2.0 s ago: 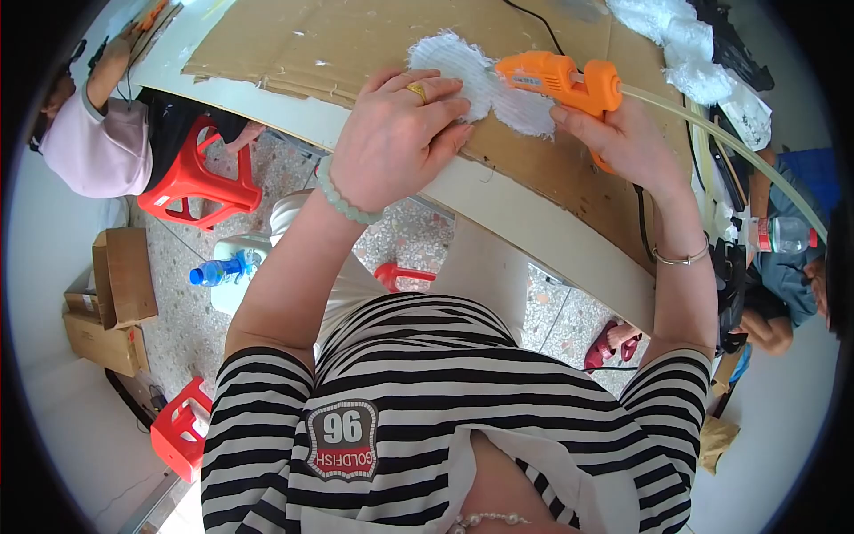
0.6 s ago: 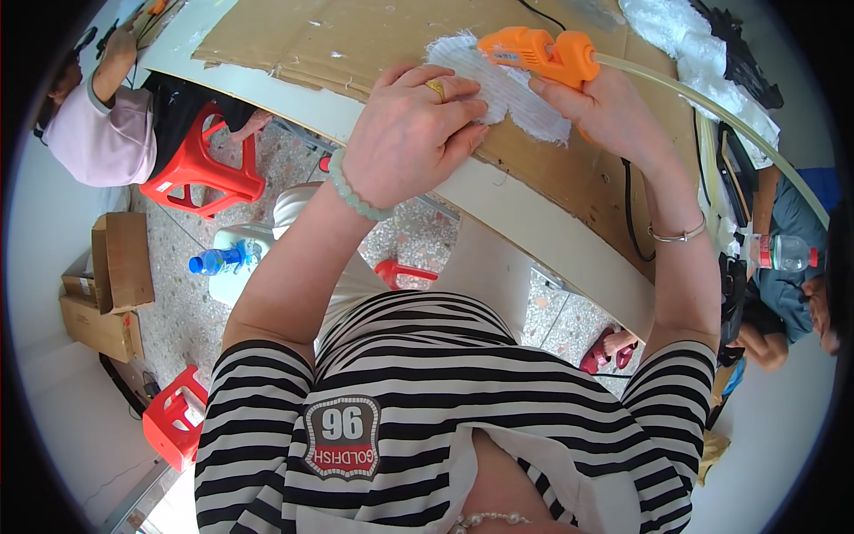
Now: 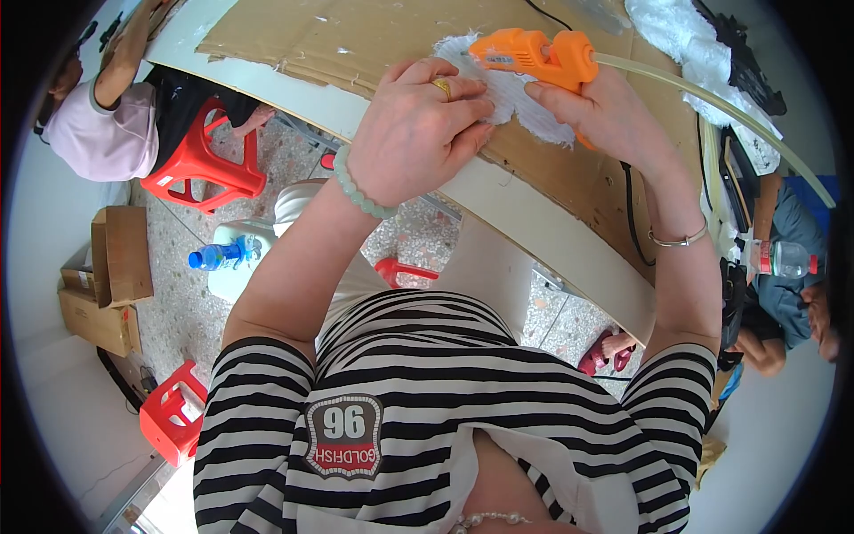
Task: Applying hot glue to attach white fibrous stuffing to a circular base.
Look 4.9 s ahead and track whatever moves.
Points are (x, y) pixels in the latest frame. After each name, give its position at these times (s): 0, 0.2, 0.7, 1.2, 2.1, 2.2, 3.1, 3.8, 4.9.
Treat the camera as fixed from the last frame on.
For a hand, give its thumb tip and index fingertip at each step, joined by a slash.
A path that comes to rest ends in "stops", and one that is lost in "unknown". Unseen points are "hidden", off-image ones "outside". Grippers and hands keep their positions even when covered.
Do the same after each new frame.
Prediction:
orange hot glue gun: (544, 56) (542, 52) (559, 46) (553, 47) (625, 90) (623, 92) (616, 86) (613, 86) (608, 88)
left hand: (479, 126)/(483, 111) (479, 126)/(483, 111) (479, 126)/(483, 112) (478, 127)/(482, 113) (473, 123)/(488, 101) (472, 122)/(487, 99) (458, 26)/(466, 31) (459, 24)/(479, 22) (423, 23)/(454, 11)
right hand: (534, 88)/(544, 84) (530, 85)/(535, 80) (545, 75)/(558, 86) (541, 78)/(559, 95) (616, 91)/(586, 72) (614, 91)/(585, 73) (608, 93)/(570, 83) (605, 91)/(565, 93) (597, 92)/(562, 94)

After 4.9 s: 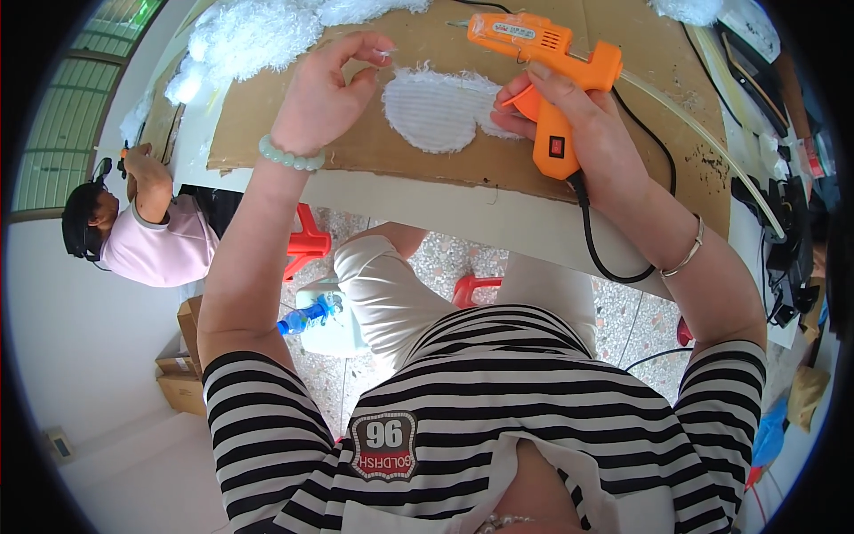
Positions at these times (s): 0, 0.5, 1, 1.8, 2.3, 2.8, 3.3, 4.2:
orange hot glue gun: (551, 52) (550, 52) (551, 52) (550, 52) (573, 48) (590, 53) stops
left hand: (366, 77)/(385, 52) (396, 89)/(434, 72) (401, 89)/(433, 64) (376, 87)/(402, 74) (378, 65)/(400, 51) (458, 78)/(474, 72) (414, 93)/(448, 84) (463, 74)/(492, 65)
right hand: (540, 64)/(513, 82) (539, 64)/(514, 82) (540, 66)/(515, 86) (540, 64)/(515, 87) (564, 52)/(527, 62) (577, 54)/(547, 54) (579, 52)/(544, 57) (576, 53)/(548, 50)

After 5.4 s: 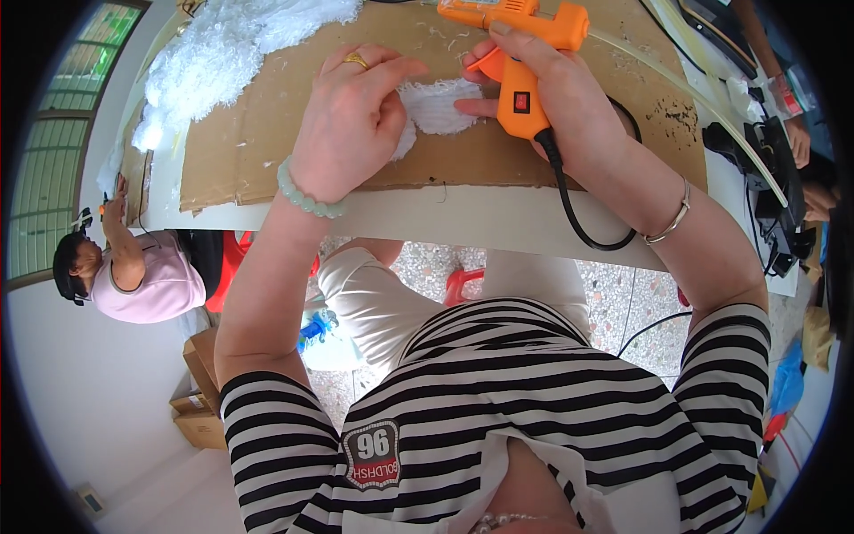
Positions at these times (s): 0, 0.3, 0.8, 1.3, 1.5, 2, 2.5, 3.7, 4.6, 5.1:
orange hot glue gun: (520, 23) (523, 21) (517, 17) (514, 19) (512, 16) (538, 5) outside stops
left hand: (393, 99)/(425, 79) (408, 105)/(450, 86) (429, 130)/(447, 108) (344, 114)/(361, 91) (385, 96)/(408, 75) (291, 125)/(291, 114) (264, 155)/(284, 148) (288, 160)/(277, 149) (272, 186)/(264, 162) (270, 198)/(291, 191)
right hand: (500, 29)/(480, 39) (501, 25)/(481, 34) (510, 8)/(471, 18) (499, 18)/(475, 29) (501, 20)/(475, 29) (518, 8)/(494, 18) (521, 8)/(495, 24) (519, 7)/(493, 25) outside/(497, 21) unknown

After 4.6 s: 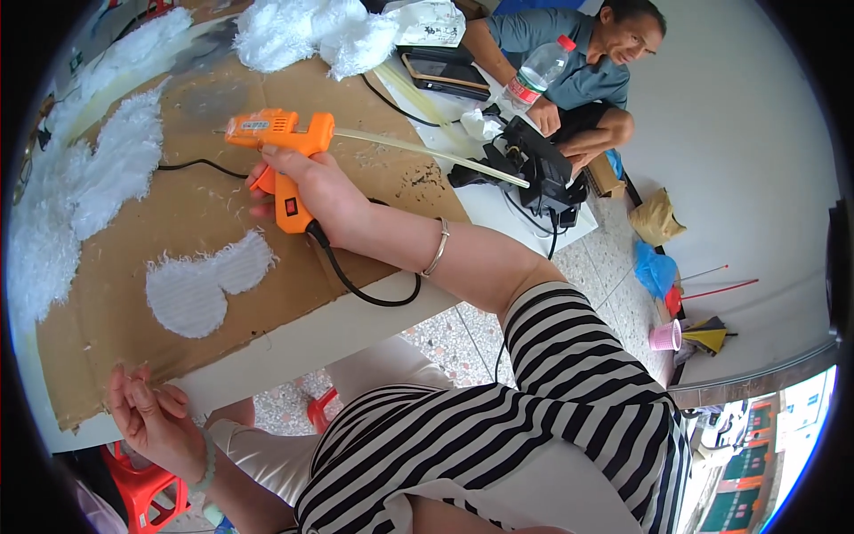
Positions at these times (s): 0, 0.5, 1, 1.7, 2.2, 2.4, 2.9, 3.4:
orange hot glue gun: (284, 142) (281, 143) (277, 144) (272, 162) (278, 154) (279, 143) (247, 189) (211, 234)
left hand: (130, 385)/(114, 362) (135, 397)/(148, 385) (123, 464)/(37, 354) unknown

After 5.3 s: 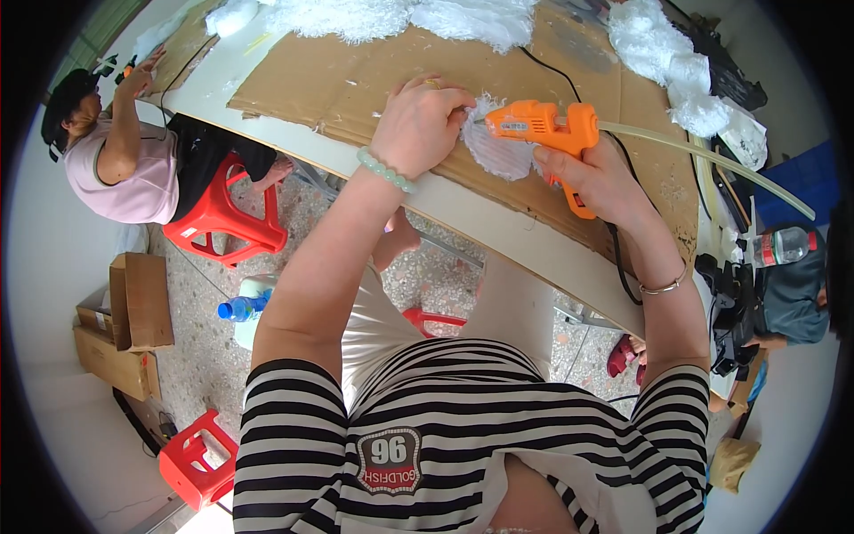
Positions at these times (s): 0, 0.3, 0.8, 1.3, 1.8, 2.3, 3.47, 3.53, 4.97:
orange hot glue gun: (550, 129) (552, 132) (556, 128) (550, 127) (599, 106) (604, 104) (602, 109) (600, 109) (538, 138)
left hand: (454, 110)/(465, 101) (455, 110)/(465, 99) (455, 109)/(469, 103) (456, 109)/(465, 102) (459, 109)/(464, 101) (465, 107)/(472, 99) (455, 122)/(458, 111) (456, 122)/(459, 112) (453, 135)/(452, 137)
right hand: (540, 155)/(542, 152) (541, 159)/(546, 153) (545, 155)/(544, 151) (540, 147)/(542, 147) (598, 113)/(576, 137) (603, 108)/(577, 126) (599, 115)/(569, 133) (599, 114)/(569, 132) (532, 164)/(532, 164)

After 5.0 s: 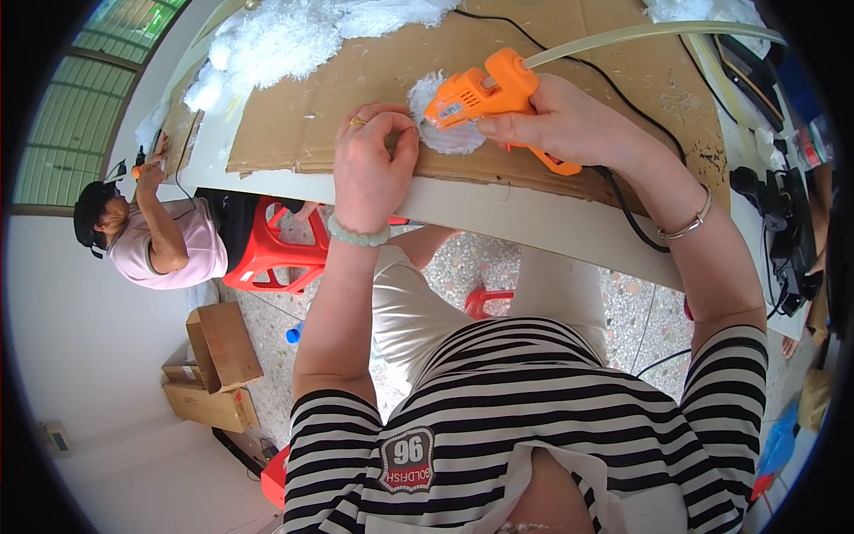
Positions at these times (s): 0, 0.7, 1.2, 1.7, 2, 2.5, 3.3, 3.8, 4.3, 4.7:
orange hot glue gun: (487, 99) (484, 94) (487, 99) (497, 99) (508, 94) (545, 23) (543, 29) (540, 33) stops
left hand: (407, 130)/(406, 132) (407, 127)/(405, 125) (404, 127)/(405, 127) (405, 130)/(404, 129) (406, 129)/(405, 128) (417, 125)/(419, 117) (406, 120)/(408, 101) (386, 135)/(385, 124) (407, 136)/(419, 131) (380, 144)/(401, 121)
right hand: (485, 130)/(496, 127) (480, 125)/(503, 129) (482, 129)/(510, 134) (492, 134)/(526, 140) (504, 129)/(532, 135) (541, 34)/(527, 64) (544, 32)/(516, 49) (541, 36)/(515, 55) (538, 37)/(514, 65) (538, 36)/(514, 64)

